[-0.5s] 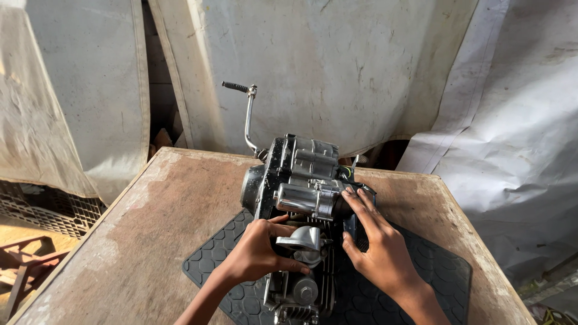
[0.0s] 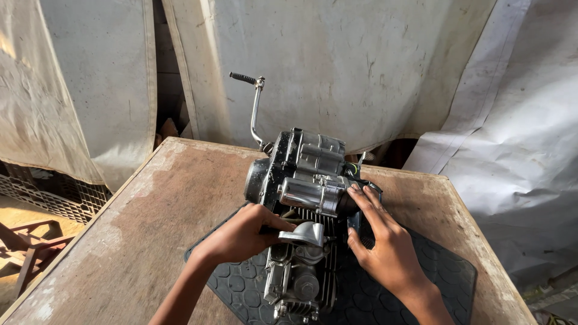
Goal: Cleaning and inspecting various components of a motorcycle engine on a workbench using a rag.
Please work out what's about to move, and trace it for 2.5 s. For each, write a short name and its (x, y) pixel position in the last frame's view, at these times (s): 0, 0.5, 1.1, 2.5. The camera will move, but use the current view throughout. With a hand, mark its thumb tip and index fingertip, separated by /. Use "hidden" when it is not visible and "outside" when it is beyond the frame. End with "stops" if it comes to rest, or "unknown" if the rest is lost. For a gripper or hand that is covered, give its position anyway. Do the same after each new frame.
olive-brown rag: (275, 229) (263, 214) (267, 269) (271, 276)
left hand: (276, 242)/(298, 234) (268, 219)/(279, 209) (281, 251)/(292, 241) (292, 248)/(300, 237)

